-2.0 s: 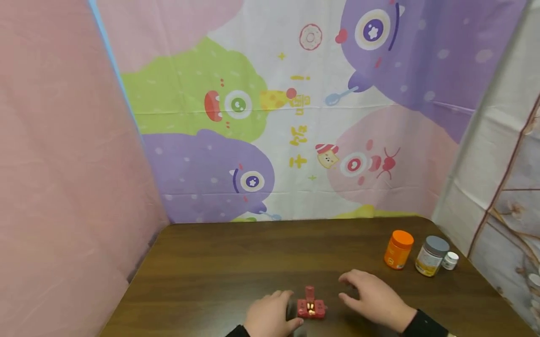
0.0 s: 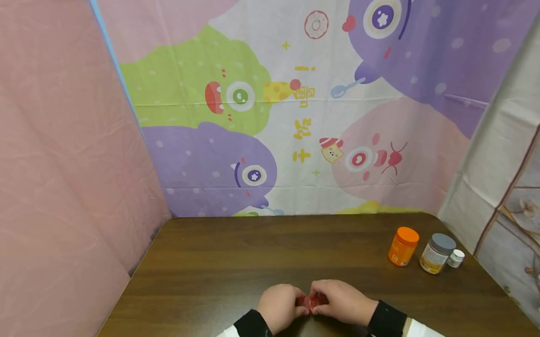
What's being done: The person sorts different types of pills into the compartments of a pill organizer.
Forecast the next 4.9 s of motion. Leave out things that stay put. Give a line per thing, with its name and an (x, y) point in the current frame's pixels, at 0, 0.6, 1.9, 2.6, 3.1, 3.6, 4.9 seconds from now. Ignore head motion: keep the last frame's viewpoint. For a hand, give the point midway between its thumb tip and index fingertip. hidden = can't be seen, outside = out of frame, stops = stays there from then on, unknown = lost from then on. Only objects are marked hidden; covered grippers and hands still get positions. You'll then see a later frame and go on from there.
small white pill bottle: (455, 259) (455, 259) (455, 259) (455, 259) (455, 259) (455, 259) (454, 291)
small white bottle cap: (458, 254) (458, 254) (458, 254) (458, 254) (458, 254) (458, 254) (456, 285)
left hand: (302, 300) (303, 299) (302, 300) (304, 300) (288, 300) (272, 307) (276, 316)
right hand: (307, 299) (308, 299) (311, 284) (312, 282) (369, 260) (461, 244) (439, 285)

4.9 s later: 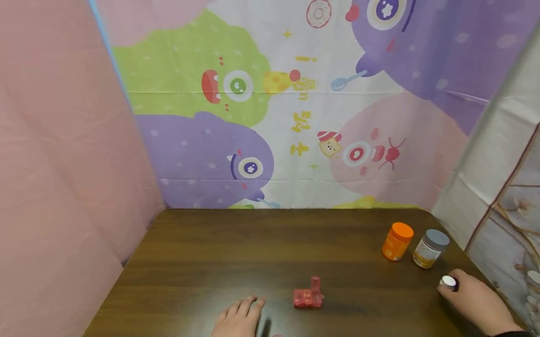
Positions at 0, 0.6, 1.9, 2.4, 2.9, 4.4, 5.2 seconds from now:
small white pill bottle: (446, 286) (329, 317) (308, 324) stops
small white bottle cap: (449, 281) (329, 310) (309, 319) (307, 320) (308, 320) (313, 315) (368, 291)
left hand: (271, 310) (299, 315) stops
right hand: (431, 280) (321, 309) (299, 313) (301, 314) (301, 313) (305, 310) (356, 287)

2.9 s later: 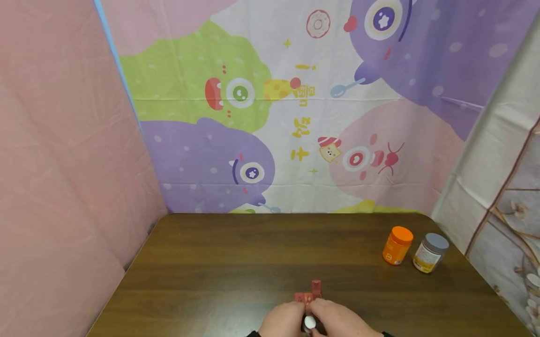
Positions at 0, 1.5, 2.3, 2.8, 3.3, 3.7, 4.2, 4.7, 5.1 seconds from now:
small white pill bottle: (309, 327) (308, 326) (308, 327) (308, 326) (307, 327) (299, 318) (300, 299) (307, 297) (309, 296)
small white bottle cap: (310, 322) (314, 317) (369, 294) (368, 297) (370, 299) (369, 298) hidden hidden hidden
right hand: (303, 316) (307, 313) (357, 290) (361, 297) (359, 298) (355, 289) (342, 289) (340, 291) unknown

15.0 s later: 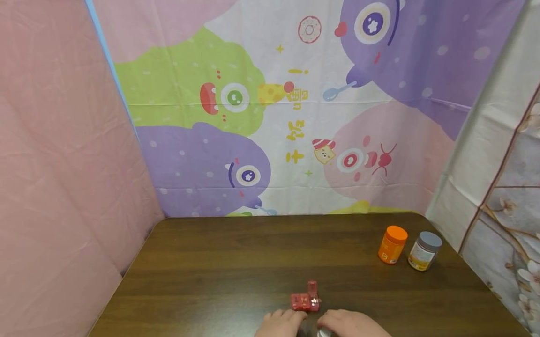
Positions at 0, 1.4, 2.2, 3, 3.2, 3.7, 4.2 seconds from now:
small white pill bottle: (323, 333) (444, 270) stops
small white bottle cap: (324, 331) (448, 264) stops
left hand: (305, 322) (279, 303) (282, 303) (293, 295) (292, 299) stops
right hand: (315, 327) (435, 261) (433, 282) (312, 279) (307, 281) (305, 290) (305, 296)

